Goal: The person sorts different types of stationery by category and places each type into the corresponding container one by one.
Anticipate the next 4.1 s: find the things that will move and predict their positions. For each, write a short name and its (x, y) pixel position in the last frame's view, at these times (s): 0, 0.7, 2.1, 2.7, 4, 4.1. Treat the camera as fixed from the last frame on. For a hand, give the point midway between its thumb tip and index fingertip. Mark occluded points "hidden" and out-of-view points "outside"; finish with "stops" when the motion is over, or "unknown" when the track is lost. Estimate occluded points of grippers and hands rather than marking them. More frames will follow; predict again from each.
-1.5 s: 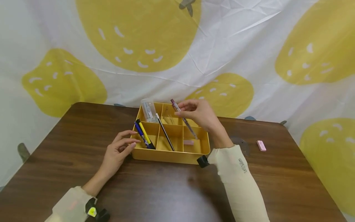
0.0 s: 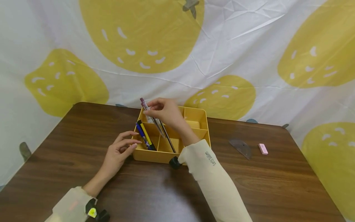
clear pen with maroon cap: (153, 118) (148, 118) (149, 130) stops
right hand: (150, 110) (146, 110) (151, 124) (151, 125) (154, 124) (155, 124)

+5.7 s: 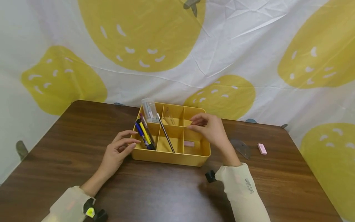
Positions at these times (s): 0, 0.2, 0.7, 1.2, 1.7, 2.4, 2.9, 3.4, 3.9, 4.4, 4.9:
right hand: (191, 124) (195, 123) (205, 125) (215, 128) (223, 133) (230, 135) (236, 138) (237, 142) (235, 142) stops

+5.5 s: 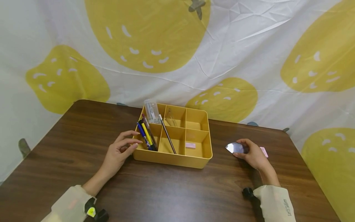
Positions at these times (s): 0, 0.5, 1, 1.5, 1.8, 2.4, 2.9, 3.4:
clear plastic protractor: (237, 149) (238, 153) (239, 152) (237, 143) (235, 136) (229, 123) (221, 116) (210, 113)
right hand: (234, 145) (236, 143) (238, 141) (236, 132) (235, 126) (230, 113) (221, 108) (211, 105)

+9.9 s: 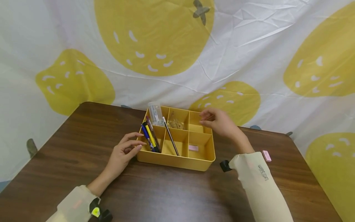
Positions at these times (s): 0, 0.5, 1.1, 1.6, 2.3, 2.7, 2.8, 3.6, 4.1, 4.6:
right hand: (201, 119) (213, 122) (228, 127) (242, 130) (256, 140) (260, 145) (261, 145) (262, 151) stops

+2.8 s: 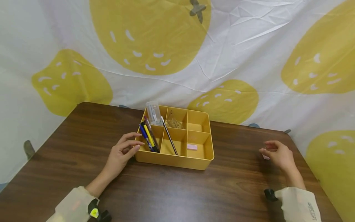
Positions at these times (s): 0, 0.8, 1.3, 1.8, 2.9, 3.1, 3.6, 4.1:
pink eraser: (265, 155) (265, 152) (264, 152) (264, 152) (255, 140) (251, 137) (244, 135) (236, 132)
right hand: (259, 143) (260, 149) (259, 149) (259, 149) (251, 138) (248, 136) (241, 133) (233, 131)

